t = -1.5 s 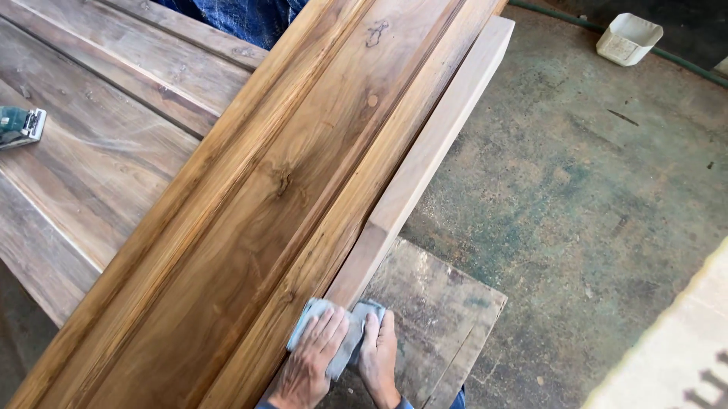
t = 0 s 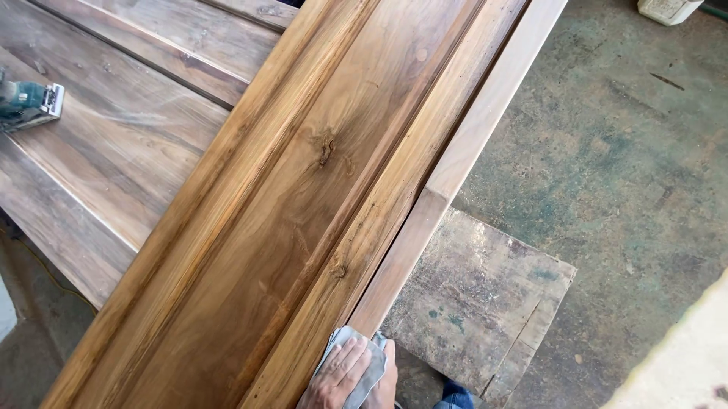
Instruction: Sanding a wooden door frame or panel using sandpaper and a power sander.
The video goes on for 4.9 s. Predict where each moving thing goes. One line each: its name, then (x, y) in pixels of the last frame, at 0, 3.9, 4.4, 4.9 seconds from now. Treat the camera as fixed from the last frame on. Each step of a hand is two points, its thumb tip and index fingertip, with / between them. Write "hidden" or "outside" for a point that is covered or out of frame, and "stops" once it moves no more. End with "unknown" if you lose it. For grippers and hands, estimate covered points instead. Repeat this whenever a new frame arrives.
large folded sandpaper sheet: (355, 361) hidden hidden outside
small folded sandpaper pad: (381, 344) (463, 212) (446, 235) (352, 394)
right hand: (386, 332)/(387, 330) (468, 202)/(461, 211) (449, 226)/(446, 235) (357, 374)/(355, 376)

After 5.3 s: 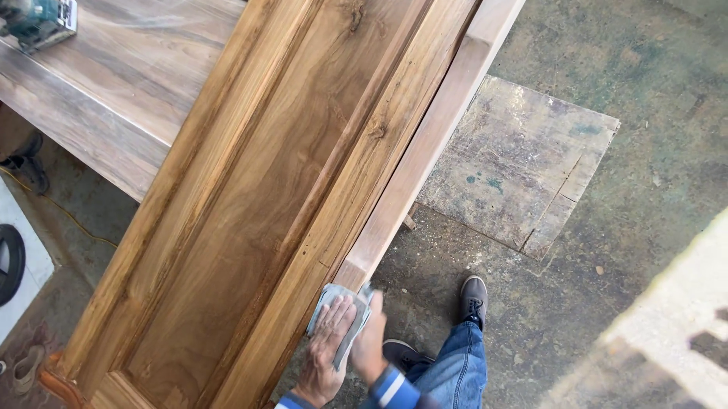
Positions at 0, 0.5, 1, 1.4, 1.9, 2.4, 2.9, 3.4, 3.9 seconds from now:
large folded sandpaper sheet: (339, 318) (299, 314) (319, 322) (312, 343) (371, 342) (380, 333) (388, 323) (384, 322) (380, 319)
small folded sandpaper pad: (367, 298) (359, 283) (359, 288) (424, 194) (399, 252) (434, 228) (430, 207) (475, 145) (466, 124)
left hand: (342, 337)/(348, 306) (302, 322)/(313, 301) (316, 336)/(326, 315) (308, 355)/(311, 323) (381, 363)/(368, 322) (399, 349)/(372, 313) (405, 335)/(381, 303) (405, 335)/(378, 302) (403, 337)/(374, 301)
right hand: (359, 294)/(360, 294) (360, 278)/(358, 280) (356, 290)/(353, 293) (421, 198)/(425, 194) (418, 269)/(389, 253) (453, 243)/(430, 251) (455, 217)/(430, 220) (488, 151)/(460, 154) (477, 128)/(456, 130)

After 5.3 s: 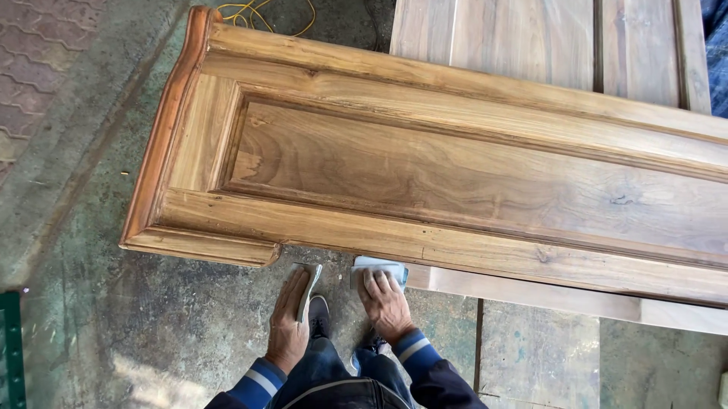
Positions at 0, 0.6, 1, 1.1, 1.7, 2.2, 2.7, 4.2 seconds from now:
large folded sandpaper sheet: (307, 290) (312, 296) (320, 301) (321, 303) (340, 303) (350, 304) (381, 301) (386, 289)
small folded sandpaper pad: (380, 273) (390, 284) (388, 282) (422, 293) (430, 293) (448, 293) (515, 303) (487, 296)
left hand: (307, 298)/(307, 274) (309, 307)/(312, 280) (317, 306)/(319, 282) (319, 307)/(320, 282) (340, 310)/(339, 286) (350, 312)/(350, 285) (380, 315)/(391, 284) (383, 302)/(403, 281)
right hand: (367, 299)/(360, 272) (385, 304)/(372, 288) (384, 308)/(373, 288) (414, 313)/(402, 294) (418, 315)/(402, 303) (443, 313)/(429, 300) (498, 315)/(488, 297) (480, 308)/(472, 287)

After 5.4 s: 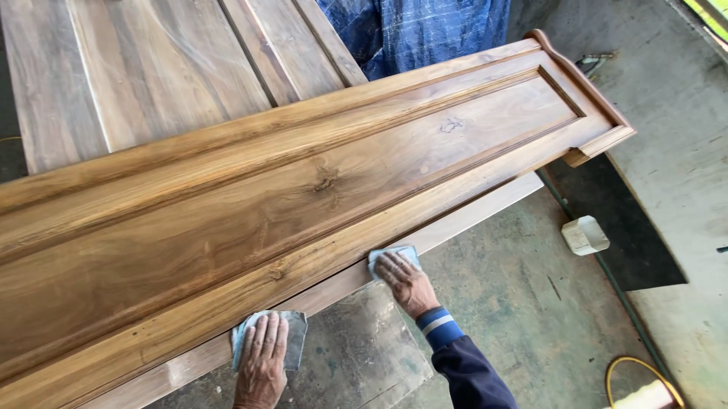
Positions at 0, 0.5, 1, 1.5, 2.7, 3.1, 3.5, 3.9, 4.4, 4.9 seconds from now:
large folded sandpaper sheet: (270, 339) (374, 273) (391, 273) (405, 272) (503, 218) (459, 239) (441, 245) (439, 243) (440, 239) (432, 240)
small folded sandpaper pad: (394, 262) (444, 236) (474, 222) (530, 196) (569, 190) (515, 214) (554, 201) (519, 206) (492, 210) (496, 209)
left hand: (277, 349)/(282, 318) (382, 290)/(377, 259) (401, 286)/(397, 254) (414, 280)/(410, 252) (507, 222)/(505, 202) (468, 249)/(462, 223) (444, 258)/(442, 230) (439, 260)/(443, 230) (452, 261)/(447, 226) (433, 257)/(436, 226)
right hand: (398, 272)/(383, 259) (450, 244)/(437, 236) (474, 233)/(466, 220) (520, 204)/(517, 191) (558, 192)/(556, 186) (507, 221)/(503, 211) (537, 202)/(534, 197) (515, 214)/(508, 208) (498, 216)/(487, 209) (495, 216)/(490, 208)

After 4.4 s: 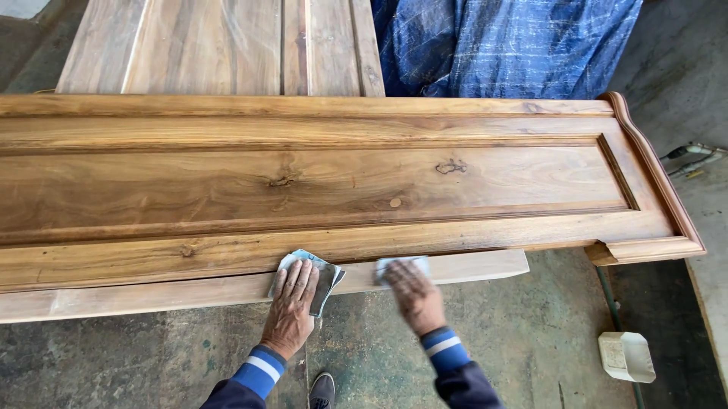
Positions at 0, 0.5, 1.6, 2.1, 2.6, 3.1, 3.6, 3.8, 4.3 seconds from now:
large folded sandpaper sheet: (307, 279) (307, 278) (104, 329) outside outside outside outside outside outside
small folded sandpaper pad: (402, 270) (403, 270) (231, 301) (189, 340) (22, 329) (71, 302) outside outside outside
left hand: (319, 309)/(316, 267) (306, 299)/(313, 265) (115, 353)/(104, 321) outside outside outside outside outside outside
right hand: (407, 280)/(395, 268) (400, 278)/(394, 267) (217, 322)/(203, 302) (180, 344)/(175, 336) (11, 323)/(20, 320) (64, 307)/(68, 303) outside outside outside

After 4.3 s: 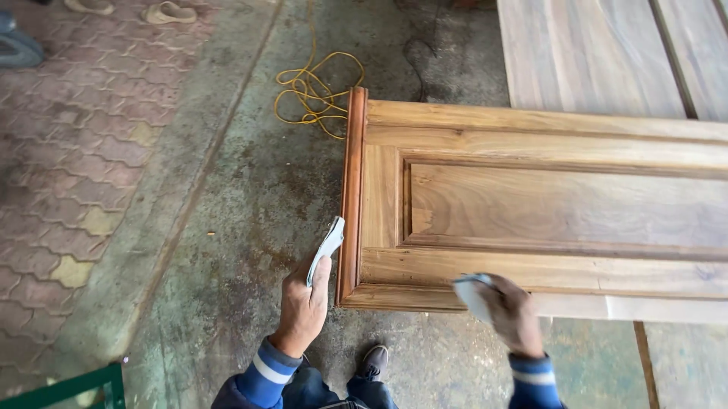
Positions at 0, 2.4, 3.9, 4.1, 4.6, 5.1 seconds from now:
large folded sandpaper sheet: (326, 251) hidden (504, 3) outside (486, 22) (487, 26)
small folded sandpaper pad: (475, 295) (446, 92) (532, 56) (514, 26) (481, 48) (492, 52)
right hand: (482, 288)/(481, 281) (455, 89)/(461, 88) (508, 41)/(523, 38) (506, 30)/(518, 24) (479, 58)/(489, 54) (487, 53)/(497, 51)

